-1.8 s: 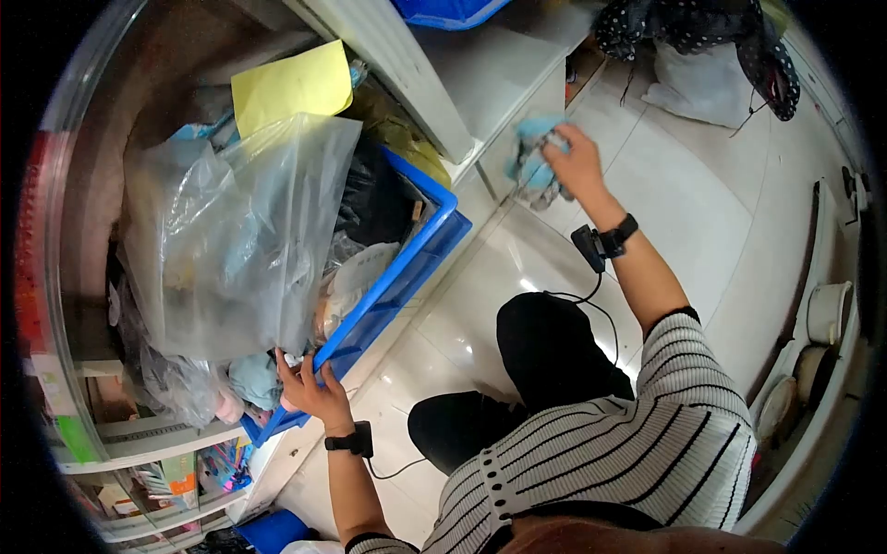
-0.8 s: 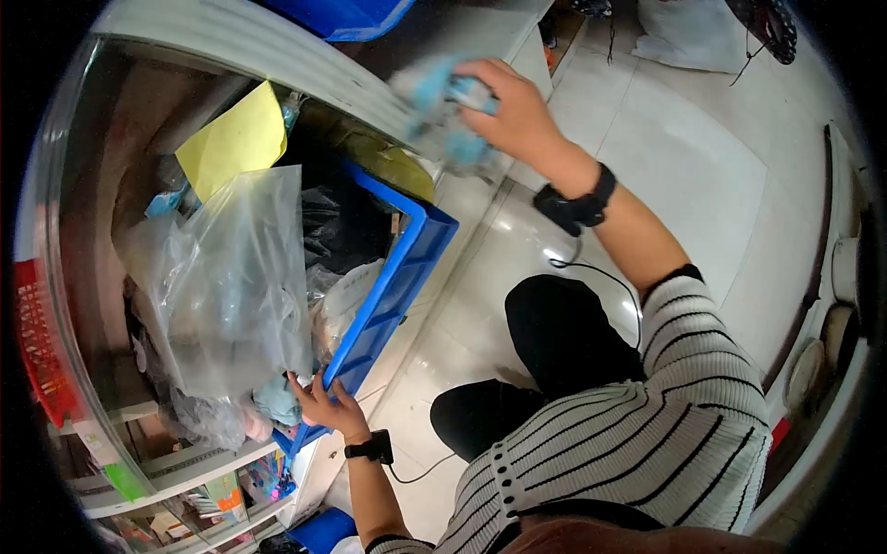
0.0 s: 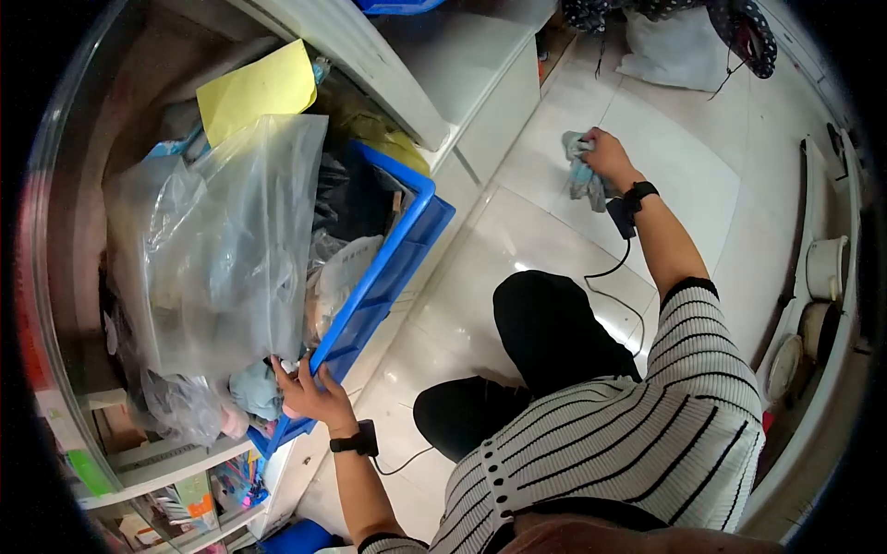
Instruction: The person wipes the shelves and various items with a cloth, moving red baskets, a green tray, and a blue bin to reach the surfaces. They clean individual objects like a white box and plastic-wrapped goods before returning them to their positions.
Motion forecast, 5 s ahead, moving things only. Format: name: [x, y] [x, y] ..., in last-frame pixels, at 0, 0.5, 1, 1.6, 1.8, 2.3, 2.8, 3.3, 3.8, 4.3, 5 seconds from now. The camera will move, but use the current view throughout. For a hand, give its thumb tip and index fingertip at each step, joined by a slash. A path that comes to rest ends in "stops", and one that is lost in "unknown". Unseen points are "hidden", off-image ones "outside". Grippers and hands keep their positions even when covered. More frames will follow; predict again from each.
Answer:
blue-grey cleaning cloth: [581, 169] [447, 154] [467, 89] [589, 74] [547, 62] [451, 72] [593, 120] [467, 100] [483, 155] [385, 308] [389, 228]
blue plastic bin of bagged goods: [346, 284] [344, 283] [346, 277] [347, 275] [345, 270] [341, 267] [346, 282] [317, 326] [297, 361] [292, 378] [310, 361]
left hand: [316, 362]/[303, 356] [316, 363]/[304, 357] [320, 360]/[303, 353] [320, 363]/[305, 354] [321, 361]/[307, 352] [320, 364]/[305, 354] [318, 361]/[304, 349] [318, 364]/[300, 356] [320, 374]/[299, 368] [322, 395]/[296, 382] [289, 419]/[276, 413]
right hand: [586, 154]/[588, 140] [454, 179]/[439, 172] [476, 81]/[477, 57] [597, 73]/[593, 61] [555, 49]/[551, 28] [459, 86]/[460, 82] [595, 99]/[597, 88] [480, 125]/[466, 107] [487, 134]/[493, 114] [378, 298]/[390, 277] [377, 237]/[402, 186]

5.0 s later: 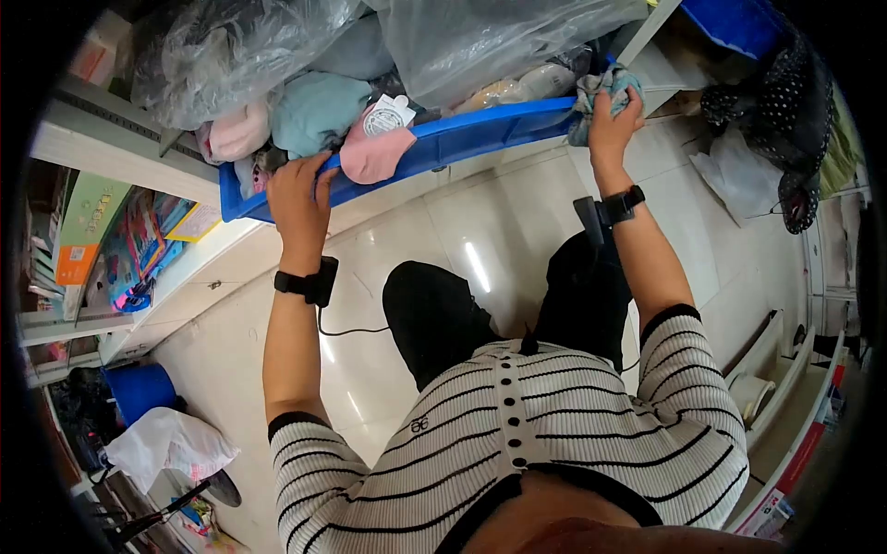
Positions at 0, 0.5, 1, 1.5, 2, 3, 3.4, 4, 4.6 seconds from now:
blue-grey cleaning cloth: [599, 94] [608, 86] [557, 103] [520, 125] [445, 148] [258, 245] [249, 230] [248, 226] [249, 223]
pink socks with label: [376, 144] [376, 144] [376, 144] [403, 136] stops
left hand: [330, 172]/[325, 152] [359, 178]/[353, 163] [364, 183]/[352, 170] [377, 159]/[384, 133] [365, 160]/[368, 128] [234, 277]/[247, 237] [241, 271]/[248, 242] [189, 207]/[178, 188] [180, 172]/[184, 153]
right hand: [596, 90]/[628, 84] [612, 80]/[636, 75] [557, 118]/[570, 99] [535, 126]/[541, 106] [442, 171]/[443, 134] [221, 223]/[225, 209] [239, 218]/[236, 209] [277, 229]/[242, 207] [281, 236]/[248, 206]

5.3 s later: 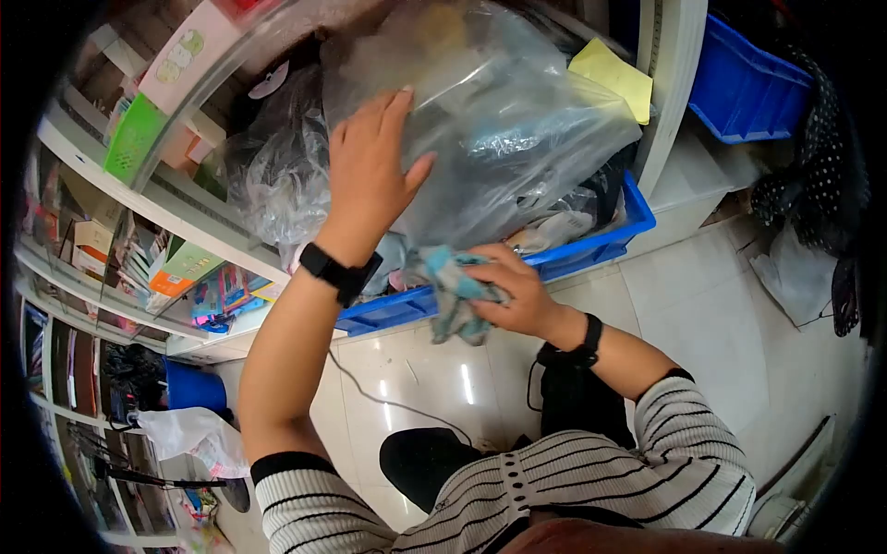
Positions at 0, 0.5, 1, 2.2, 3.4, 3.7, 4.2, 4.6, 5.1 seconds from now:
blue-grey cleaning cloth: [456, 291] [574, 236] [564, 231] [568, 229] [564, 231] [596, 238] [495, 230] [402, 144] [497, 198]
large clear plastic bag: [485, 132] [465, 121] [378, 148] stops
yellow paper sheet: [613, 79] [613, 79] [613, 79] [443, 5] [431, 39] stops
pack of clear book covers: hidden hidden hidden hidden [589, 38] [481, 135] [470, 141] [453, 165] [457, 151]
left hand: [423, 149]/[417, 92] [388, 112]/[392, 70] [612, 104]/[612, 54] [449, 10]/outside [572, 93]/[550, 74] [487, 241]/[473, 216] [468, 239]/[464, 213] [468, 236]/[459, 209] [463, 237]/[457, 208]
right hand: [473, 307]/[465, 274] [595, 248]/[599, 215] [586, 232]/[590, 203] [587, 236]/[591, 204] [585, 236]/[587, 205] [625, 230]/[631, 213] [497, 229]/[473, 214] [407, 136]/[385, 121] [502, 173]/[474, 161]

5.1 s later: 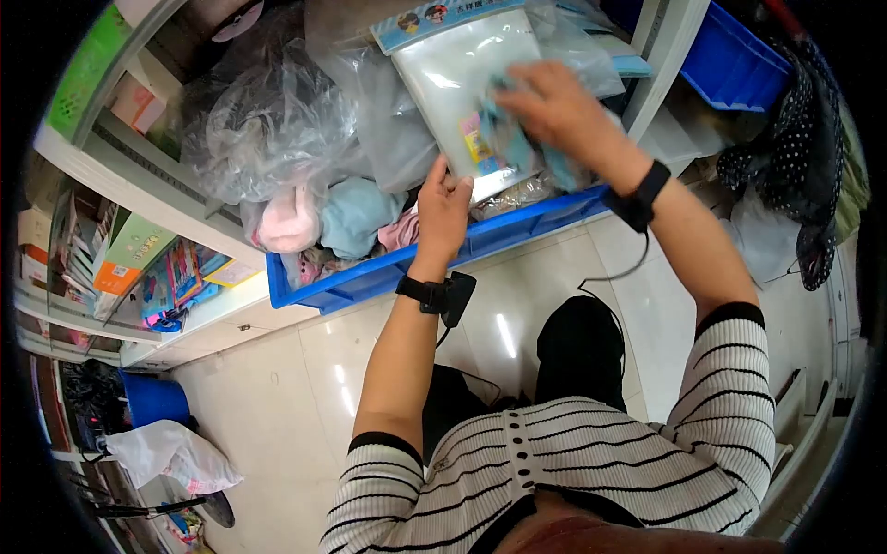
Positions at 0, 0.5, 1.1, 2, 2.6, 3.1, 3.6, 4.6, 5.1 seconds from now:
blue-grey cleaning cloth: [520, 136] [512, 119] [510, 94] [618, 157] [659, 80] [656, 80] [659, 77] [650, 96] hidden
pack of clear book covers: [464, 90] [463, 95] [500, 109] [482, 98] [459, 103] [538, 46] [580, 27] hidden hidden
left hand: [470, 183]/[460, 153] [467, 182]/[454, 152] [475, 187]/[458, 153] [464, 190]/[440, 160] [453, 185]/[421, 162] [523, 114]/[478, 91] [583, 78]/[521, 50] [605, 260]/[595, 227] unknown
right hand: [523, 111]/[500, 94] [534, 118]/[510, 91] [511, 92]/[488, 71] [639, 146]/[640, 117] [605, 37]/[606, 33] [599, 40]/[598, 31] [599, 40]/[603, 31] [609, 32]/[611, 33] unknown

